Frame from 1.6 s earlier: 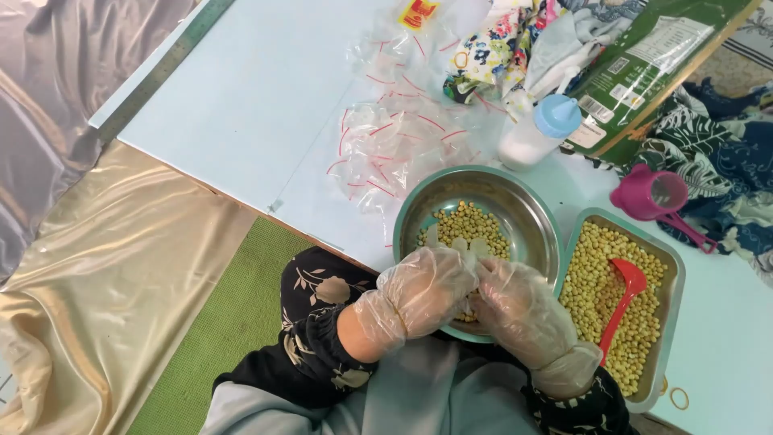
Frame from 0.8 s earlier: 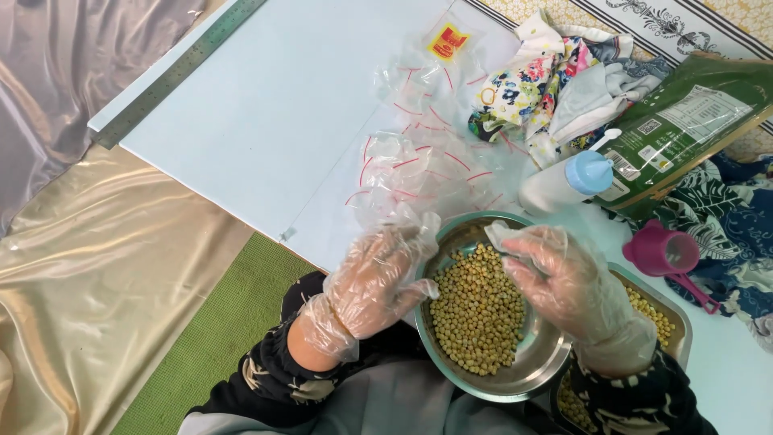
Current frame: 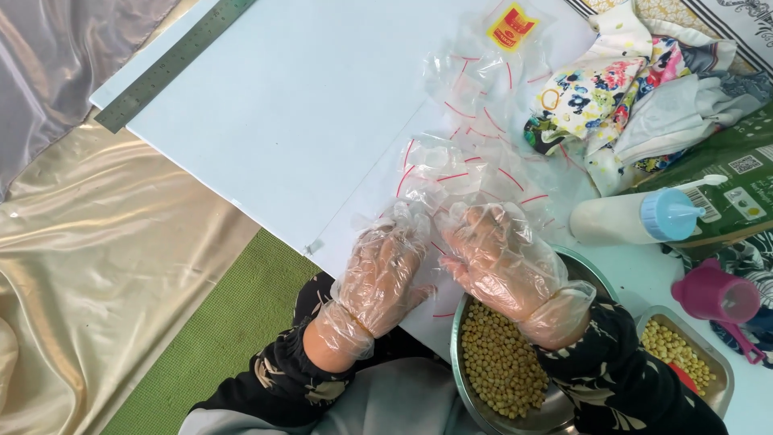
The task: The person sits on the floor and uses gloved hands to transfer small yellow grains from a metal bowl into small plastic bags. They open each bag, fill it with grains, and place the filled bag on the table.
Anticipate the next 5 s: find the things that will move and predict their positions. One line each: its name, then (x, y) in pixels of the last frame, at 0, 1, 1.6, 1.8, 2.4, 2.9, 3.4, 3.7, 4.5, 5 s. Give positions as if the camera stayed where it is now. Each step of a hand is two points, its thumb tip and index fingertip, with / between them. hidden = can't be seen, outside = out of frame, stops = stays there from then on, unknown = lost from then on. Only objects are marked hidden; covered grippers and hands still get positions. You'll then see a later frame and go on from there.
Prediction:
small clear zip bag with red seal: hidden (494, 307) (555, 384) (565, 394) (567, 390) (581, 407) (576, 408) (546, 378) (555, 386) (554, 389)
left hand: (430, 289)/(425, 237) (495, 323)/(512, 272) (535, 399)/(574, 358) (545, 401)/(580, 367) (558, 387)/(577, 361) (593, 419)/(602, 370) (573, 406)/(592, 371) (551, 379)/(572, 335) (559, 388)/(579, 352) (547, 400)/(552, 358)
right hand: (440, 267)/(457, 245) (500, 316)/(515, 319) (572, 400)/(588, 386) (579, 402)/(587, 382) (576, 397)/(594, 399) (586, 401)/(609, 409) (586, 402)/(612, 408) (613, 381)/(609, 359) (539, 386)/(537, 370) (590, 413)/(592, 407)

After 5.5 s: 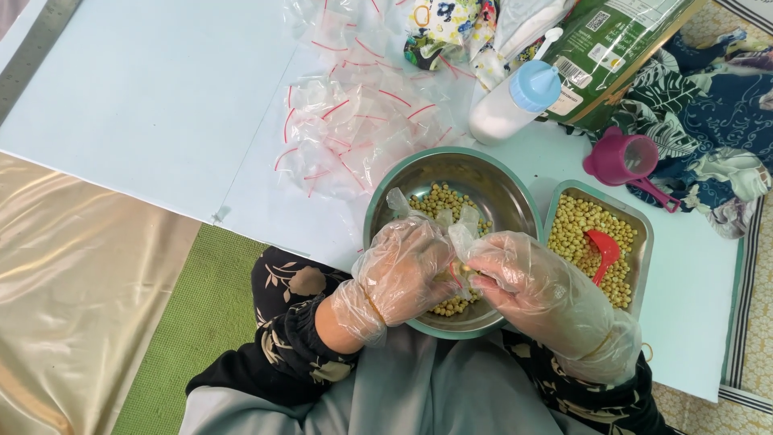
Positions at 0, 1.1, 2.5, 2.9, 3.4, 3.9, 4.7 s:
left hand: (461, 284)/(449, 256) (461, 277)/(453, 247) (452, 287)/(450, 261) (451, 279)/(449, 258) (457, 294)/(453, 224) (444, 269)/(453, 254) (473, 281)/(471, 225)
right hand: (466, 273)/(465, 262) (448, 294)/(457, 273) (491, 272)/(467, 259) (469, 291)/(461, 276) (475, 281)/(480, 275) (495, 279)/(499, 274) (478, 277)/(483, 275)

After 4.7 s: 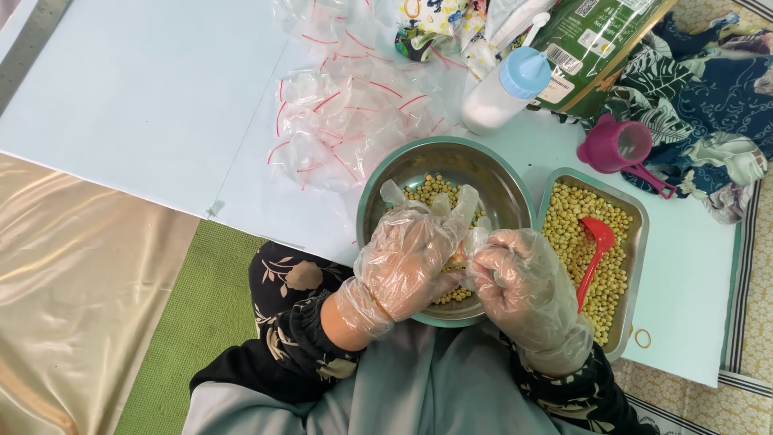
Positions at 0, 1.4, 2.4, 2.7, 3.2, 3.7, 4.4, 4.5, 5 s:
left hand: (467, 269)/(464, 212) (447, 258)/(452, 222) (452, 261)/(455, 223) (458, 261)/(460, 217) (448, 260)/(452, 229) (449, 267)/(454, 236) (454, 269)/(453, 231) (453, 267)/(454, 230) (445, 263)/(453, 236)
right hand: (471, 264)/(475, 262) (468, 269)/(467, 266) (468, 270)/(473, 262) (440, 289)/(445, 265) (490, 263)/(494, 256) (468, 259)/(469, 251) (426, 296)/(420, 258) (427, 288)/(422, 256) (502, 277)/(492, 262)

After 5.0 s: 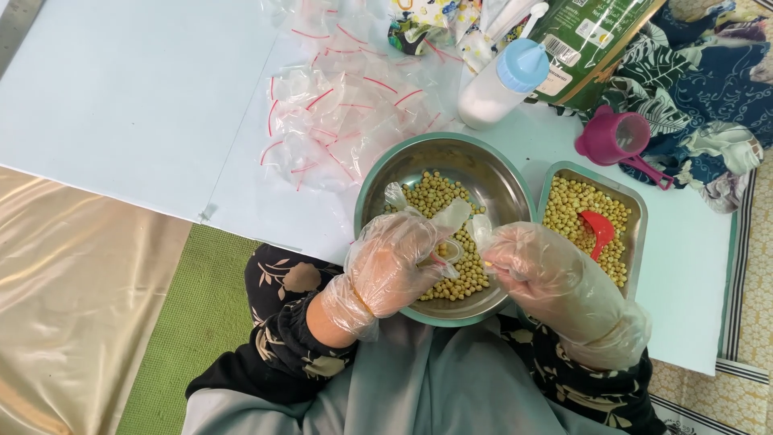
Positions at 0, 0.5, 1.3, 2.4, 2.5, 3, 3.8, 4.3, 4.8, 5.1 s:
small clear zip bag with red seal: (446, 255) (443, 257) (452, 248) (440, 259) (441, 258) (440, 270) (445, 276) (441, 278) (454, 252) (439, 252)
left hand: (440, 260)/(446, 233) (440, 264)/(443, 238) (449, 277)/(452, 222) (451, 263)/(454, 246) (449, 260)/(450, 245) (444, 247)/(444, 247) (449, 255)/(445, 263) (440, 257)/(441, 260) (462, 273)/(450, 249) (440, 269)/(446, 240)
right hand: (496, 272)/(485, 257) (457, 256)/(451, 250) (472, 252)/(473, 252) (465, 254)/(464, 245) (460, 253)/(460, 247) (450, 256)/(451, 249) (452, 267)/(449, 254) (456, 269)/(454, 263) (466, 253)/(473, 253) (451, 270)/(451, 254)

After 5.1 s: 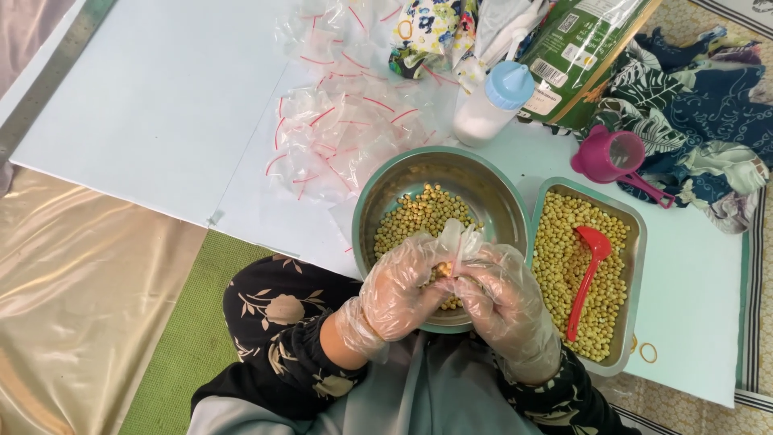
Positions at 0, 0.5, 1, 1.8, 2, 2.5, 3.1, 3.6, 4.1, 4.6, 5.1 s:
small clear zip bag with red seal: (447, 268) (447, 274) (454, 278) (455, 279) (458, 276) (460, 282) (459, 285) (455, 268) (453, 270) (452, 294) (447, 302)
left hand: (448, 285)/(453, 257) (442, 282)/(448, 263) (444, 267)/(445, 262) (455, 266)/(444, 264) (461, 265)/(448, 262) (471, 271)/(458, 269) (451, 271)/(451, 269) (458, 298)/(453, 263) (457, 300)/(447, 258) (435, 298)/(438, 284) (431, 304)/(431, 295)
right hand: (458, 287)/(458, 271) (467, 267)/(465, 250) (464, 270)/(469, 268) (467, 275)/(479, 283) (470, 273)/(471, 268) (464, 278)/(463, 276) (469, 280)/(484, 285) (458, 283)/(467, 270) (472, 280)/(480, 254) (462, 299)/(464, 288) (467, 302)/(464, 292)

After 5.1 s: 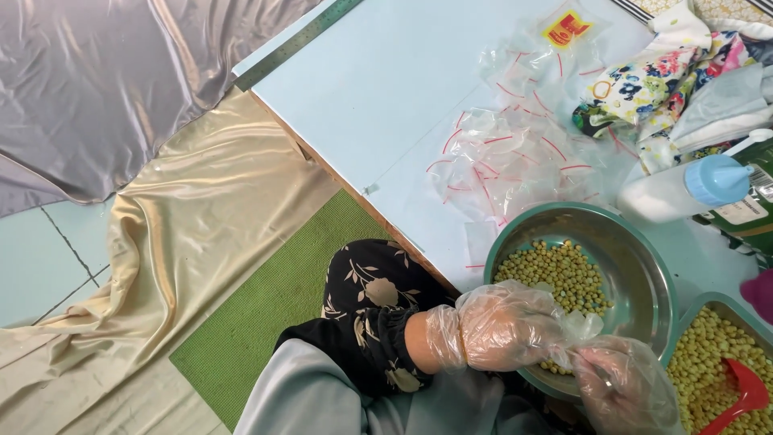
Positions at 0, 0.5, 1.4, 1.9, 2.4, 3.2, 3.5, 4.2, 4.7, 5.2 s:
small clear zip bag with red seal: (564, 353) (562, 358) (430, 223) (445, 210) (441, 205) (436, 197) stops
small clear zip bag with red seal: hidden hidden hidden hidden hidden (568, 167) (578, 166) (617, 311) (639, 342) (622, 350)
left hand: (551, 345)/(555, 337) (541, 348)/(551, 338) (424, 218)/(417, 211) (453, 188)/(452, 181) (465, 223)/(475, 190) (505, 218)/(512, 189) (512, 215)/(520, 186) (571, 307)/(596, 292) (610, 344)/(623, 317) (616, 391)/(663, 345)
right hand: (577, 365)/(580, 353) (569, 368)/(577, 366) (450, 217)/(456, 211) (505, 226)/(497, 211) (573, 210)/(571, 194) (543, 204)/(546, 200) (579, 189)/(573, 190) (658, 347)/(666, 339) (648, 361)/(646, 353) (580, 360)/(594, 345)

